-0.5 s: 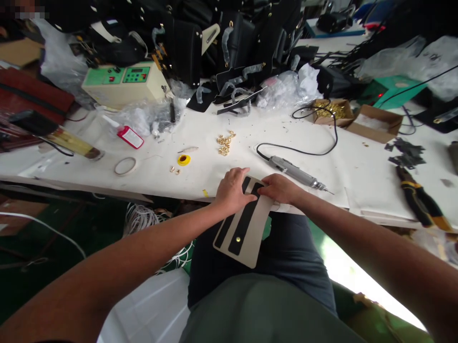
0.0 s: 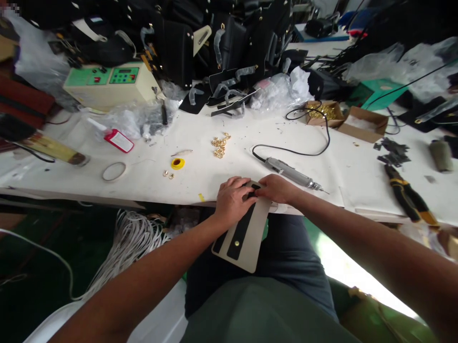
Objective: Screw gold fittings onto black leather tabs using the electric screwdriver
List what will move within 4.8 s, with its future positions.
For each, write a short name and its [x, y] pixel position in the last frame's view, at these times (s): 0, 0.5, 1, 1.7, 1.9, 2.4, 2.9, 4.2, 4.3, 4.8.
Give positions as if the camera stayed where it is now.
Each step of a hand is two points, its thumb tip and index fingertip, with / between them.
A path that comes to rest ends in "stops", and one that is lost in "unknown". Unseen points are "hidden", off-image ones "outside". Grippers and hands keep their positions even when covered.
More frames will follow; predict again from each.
grey electric screwdriver: [290, 173] [290, 173] [290, 173] [290, 173] [290, 173] [290, 173] [290, 173] [290, 170] [288, 165] [283, 161]
right hand: [257, 193]/[262, 197] [257, 189]/[259, 185] [345, 167]/[344, 167] [350, 168]/[351, 172] [350, 169]/[353, 169] [265, 190]/[268, 193] [255, 194]/[256, 197] [288, 176]/[293, 170] [288, 171]/[288, 169] [256, 168]/[268, 177]

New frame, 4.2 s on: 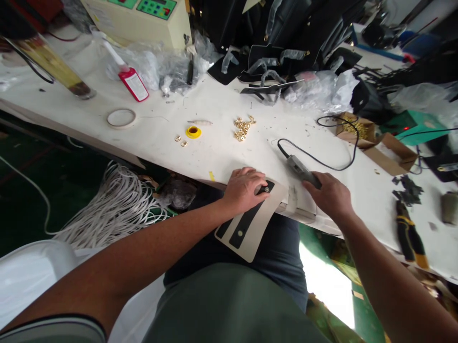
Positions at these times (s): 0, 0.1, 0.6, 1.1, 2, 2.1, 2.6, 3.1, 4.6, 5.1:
black and beige leather panel with handle: [249, 220] [249, 221] [249, 223] [248, 223] [249, 224] [249, 224] [249, 224] [249, 224] [257, 203] [256, 211]
grey electric screwdriver: [308, 176] [312, 171] [332, 166] [325, 168] [312, 162] [315, 161] [314, 159] [310, 158] [300, 171] [306, 175]
right hand: [305, 182]/[310, 177] [310, 177]/[308, 175] [295, 163]/[299, 177] [286, 166]/[290, 175] [273, 174]/[282, 179] [275, 173]/[283, 179] [273, 167]/[280, 175] [272, 173]/[279, 175] [305, 179]/[305, 176] unknown

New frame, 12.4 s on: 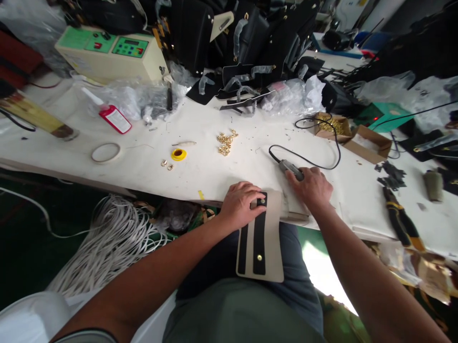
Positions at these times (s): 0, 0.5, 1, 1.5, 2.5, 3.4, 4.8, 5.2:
grey electric screwdriver: [299, 176] [324, 164] [305, 172] [301, 174] [299, 169] stops
right hand: [288, 173]/[298, 173] [329, 167]/[312, 167] [277, 175]/[283, 189] [269, 179]/[278, 187] [264, 184]/[271, 187] [262, 181]/[269, 186] [264, 186]/[271, 185] [265, 185]/[272, 186]

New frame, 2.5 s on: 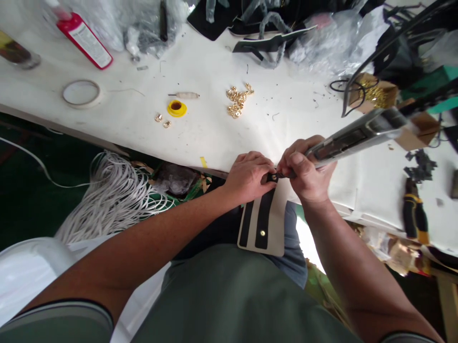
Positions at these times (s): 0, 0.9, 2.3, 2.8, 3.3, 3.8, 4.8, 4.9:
grey electric screwdriver: [346, 141] [344, 140] [346, 144] [348, 141] [350, 141] [351, 116] [308, 153] [308, 153]
right hand: [290, 156]/[294, 161] [288, 151]/[292, 159] [290, 158]/[294, 158] [292, 158]/[296, 161] [293, 159]/[291, 159] [315, 137]/[317, 127] [277, 178]/[274, 180] [276, 179]/[275, 180]

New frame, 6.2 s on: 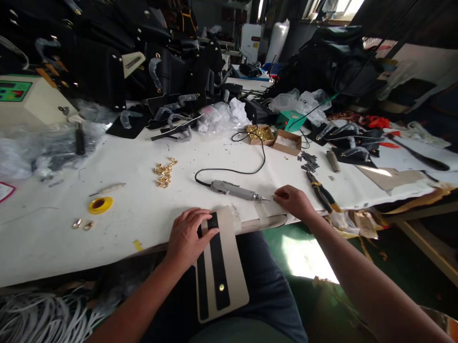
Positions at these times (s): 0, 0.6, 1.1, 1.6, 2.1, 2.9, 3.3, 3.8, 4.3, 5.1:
right hand: [276, 197]/[275, 197] [275, 195]/[273, 194] [300, 181]/[299, 181] [301, 184]/[300, 184] [302, 184]/[302, 183] [302, 185]/[301, 188] [303, 186]/[301, 186] [284, 192]/[281, 192] [277, 196]/[274, 197] [275, 199]/[273, 199]

